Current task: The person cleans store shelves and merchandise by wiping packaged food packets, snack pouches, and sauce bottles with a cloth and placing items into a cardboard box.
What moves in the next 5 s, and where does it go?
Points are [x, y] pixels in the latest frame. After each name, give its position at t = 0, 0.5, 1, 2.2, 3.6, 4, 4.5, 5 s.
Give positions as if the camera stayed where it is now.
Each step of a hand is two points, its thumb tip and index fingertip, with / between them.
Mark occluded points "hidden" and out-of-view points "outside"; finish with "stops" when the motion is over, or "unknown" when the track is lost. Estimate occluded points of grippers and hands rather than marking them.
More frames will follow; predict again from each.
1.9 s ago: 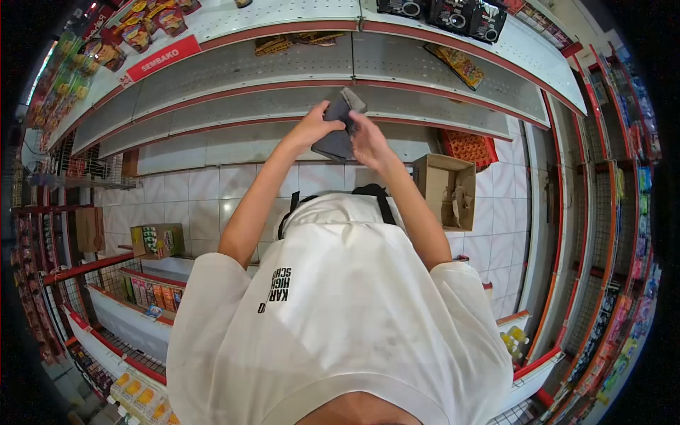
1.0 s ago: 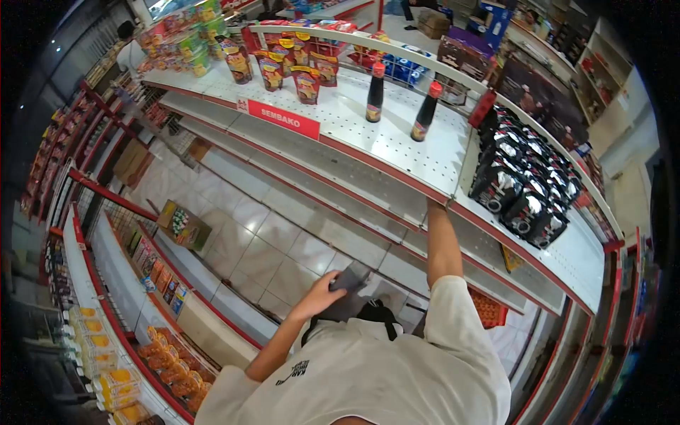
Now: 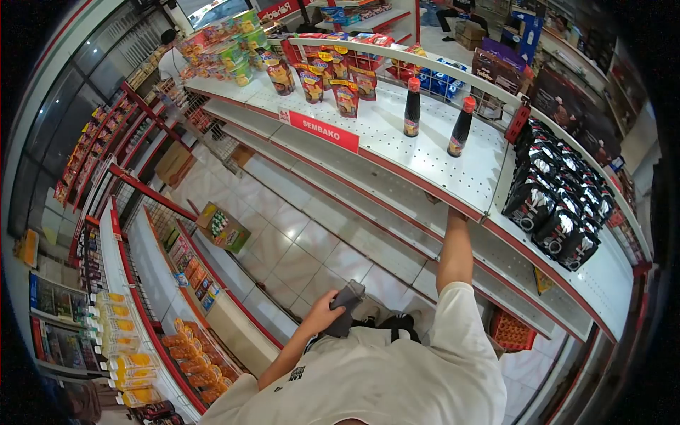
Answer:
gray cloth: [344, 307] [349, 289] [482, 179] [478, 189] stops
bunch of yellow and brown packets: hidden [434, 207] [463, 234] [496, 279] [548, 359] [613, 301] [618, 297] [620, 294]
bunch of yellow packets: hidden hidden hidden hidden hidden [405, 214] [561, 335] [599, 272]
left hand: [344, 309]/[343, 294] [347, 290]/[347, 274] [477, 188]/[467, 158] [569, 399]/[556, 403] [386, 157]/[376, 150] [409, 214]/[407, 214] [574, 340]/[572, 322] [608, 279]/[599, 254]
right hand: [448, 181]/[460, 175] [459, 195]/[453, 192] [479, 229]/[474, 225] [505, 279]/[501, 272] [551, 373]/[550, 360] [624, 304]/[619, 300] [625, 291]/[623, 295] [623, 289]/[632, 284]

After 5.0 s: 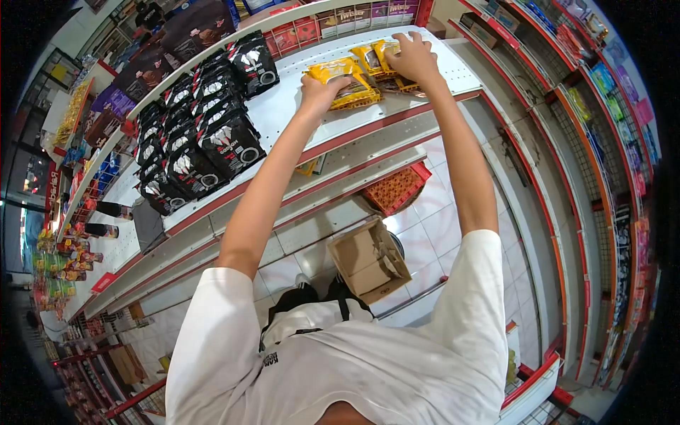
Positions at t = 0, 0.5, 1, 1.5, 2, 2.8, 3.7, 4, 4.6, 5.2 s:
gray cloth: [148, 225] [148, 225] [147, 222] [226, 295] [336, 288] [439, 233] [335, 256] [351, 234] [368, 188] [332, 198]
yellow ABC coffee packet: hidden hidden hidden hidden hidden [346, 81] [310, 260] [328, 264] [366, 233] [349, 243]
left hand: [346, 81]/[314, 79] [313, 222]/[312, 197] [144, 256]/[137, 238] [217, 322]/[215, 315] [292, 311]/[294, 300] [361, 74]/[324, 60] [316, 269]/[302, 250] [340, 275]/[328, 252] [386, 219]/[355, 211] [354, 246]/[340, 228]
right hand: [387, 58]/[397, 39] [335, 95]/[339, 84] [336, 122]/[342, 96] [273, 302]/[260, 310] [346, 271]/[324, 264] [458, 219]/[440, 214] [332, 268]/[321, 260] [347, 234]/[333, 235] [378, 205]/[357, 206] [345, 219]/[332, 217]

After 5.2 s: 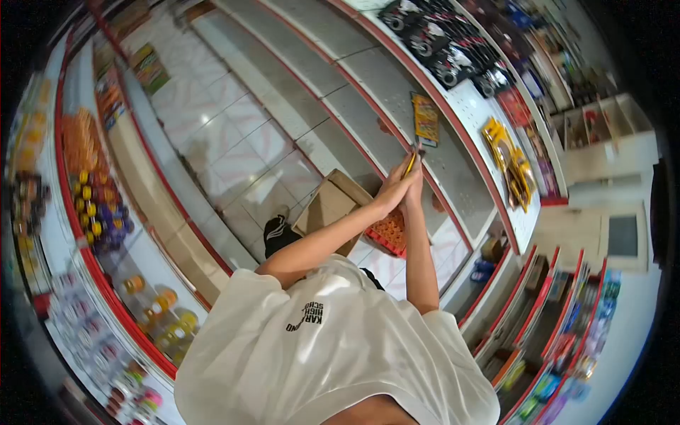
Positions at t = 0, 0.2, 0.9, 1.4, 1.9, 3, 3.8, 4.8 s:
gray cloth: [419, 152] [437, 155] [501, 170] [546, 147] [520, 126] [516, 136] [416, 268] [446, 239]
yellow ABC coffee packet: [409, 165] [409, 142] [461, 155] [527, 121] [509, 103] [514, 103] stops
yellow ABC coffee packet: hidden hidden [505, 149] [505, 149] [505, 149] [505, 149] [505, 152] [518, 162]
left hand: [416, 166]/[415, 156] [417, 149]/[421, 145] [469, 167]/[472, 153] [482, 127]/[486, 121] [481, 123]/[484, 117] [481, 123]/[483, 119] [508, 171]/[510, 141] [512, 171]/[515, 145]
right hand: [416, 161]/[406, 154] [410, 158]/[419, 147] [499, 150]/[497, 148] [542, 122]/[546, 116] [523, 106]/[526, 95] [520, 118]/[523, 100] [432, 267]/[427, 260] [463, 248]/[457, 232]

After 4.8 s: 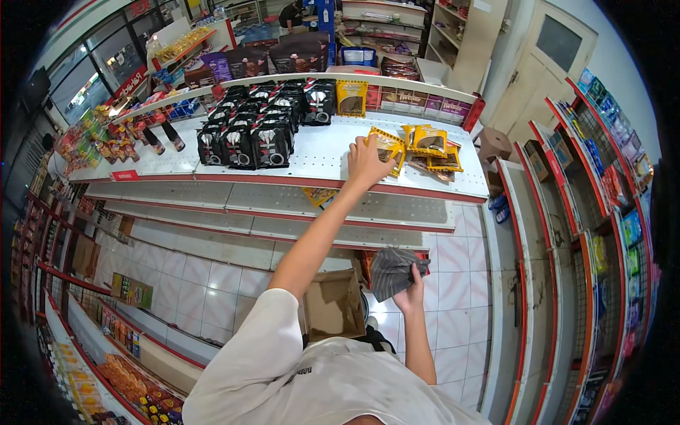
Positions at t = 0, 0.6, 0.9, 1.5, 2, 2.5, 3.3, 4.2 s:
gray cloth: [394, 272] [375, 231] [347, 248] [337, 245] [358, 226] [350, 238] [372, 246] [372, 109]
yellow ABC coffee packet: [387, 150] [359, 239] [333, 240] [326, 229] [346, 259] [333, 232] [317, 231] [348, 100]
left hand: [391, 162]/[373, 138] [370, 255]/[361, 232] [329, 252]/[334, 234] [319, 238]/[337, 234] [344, 262]/[349, 249] [340, 238]/[324, 216] [302, 236]/[322, 221] [331, 157]/[326, 150]
right hand: [415, 264]/[400, 257] [368, 249]/[361, 240] [339, 263]/[338, 248] [330, 270]/[338, 249] [378, 237]/[355, 235] [352, 249]/[339, 240] [359, 230]/[357, 214] [353, 91]/[357, 83]

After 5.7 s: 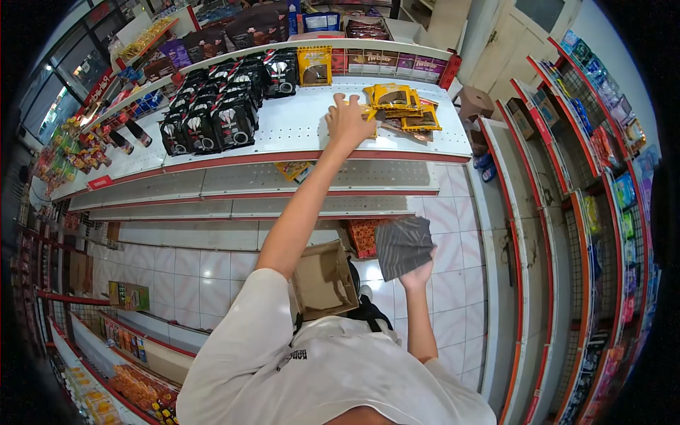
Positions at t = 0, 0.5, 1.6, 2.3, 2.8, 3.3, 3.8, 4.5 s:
gray cloth: [404, 246] [348, 207] [336, 220] [298, 226] [336, 188] [349, 76] [336, 75] [379, 175]
yellow ABC coffee packet: [359, 120] [340, 206] [318, 225] [291, 202] [291, 193] [309, 66] [311, 69] [313, 70]
left hand: [372, 123]/[355, 101] [352, 223]/[338, 193] [313, 225]/[296, 201] [276, 210]/[292, 204] [266, 199]/[297, 180] [299, 126]/[295, 119] [300, 128]/[295, 123] [322, 105]/[318, 92]
right hand: [436, 244]/[416, 227] [362, 215]/[341, 202] [342, 214]/[321, 208] [308, 241]/[303, 225] [304, 169]/[304, 163] [322, 53]/[325, 49] [312, 57]/[314, 52] [377, 143]/[381, 143]

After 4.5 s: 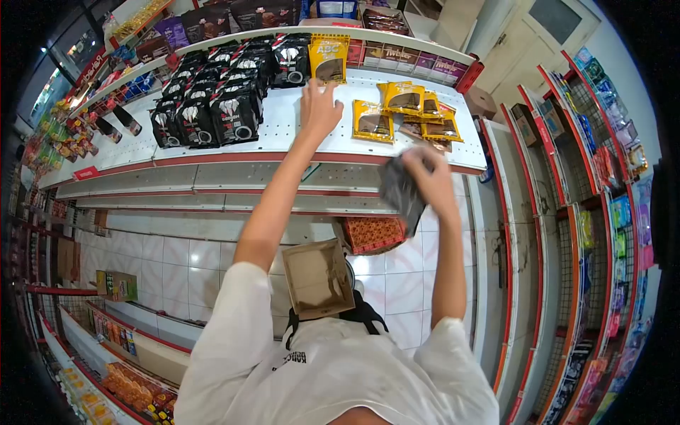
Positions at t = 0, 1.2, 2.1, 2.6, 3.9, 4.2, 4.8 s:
gray cloth: [403, 191] [393, 243] [339, 217] [342, 227] [330, 187] [365, 139] [342, 54]
yellow ABC coffee packet: [373, 122] [356, 128] [320, 252] [327, 230] [325, 224] [323, 163] [328, 68]
left hand: [338, 102]/[335, 86] [365, 143]/[351, 118] [317, 257]/[322, 242] [342, 249]/[323, 223] [328, 239]/[318, 202] [318, 182]/[313, 162] [310, 122]/[303, 113]
right hand: [405, 156]/[407, 155] [436, 238]/[410, 220] [345, 223]/[332, 219] [342, 235]/[328, 221] [329, 204]/[327, 183] [339, 153]/[338, 132] [334, 57]/[331, 42]

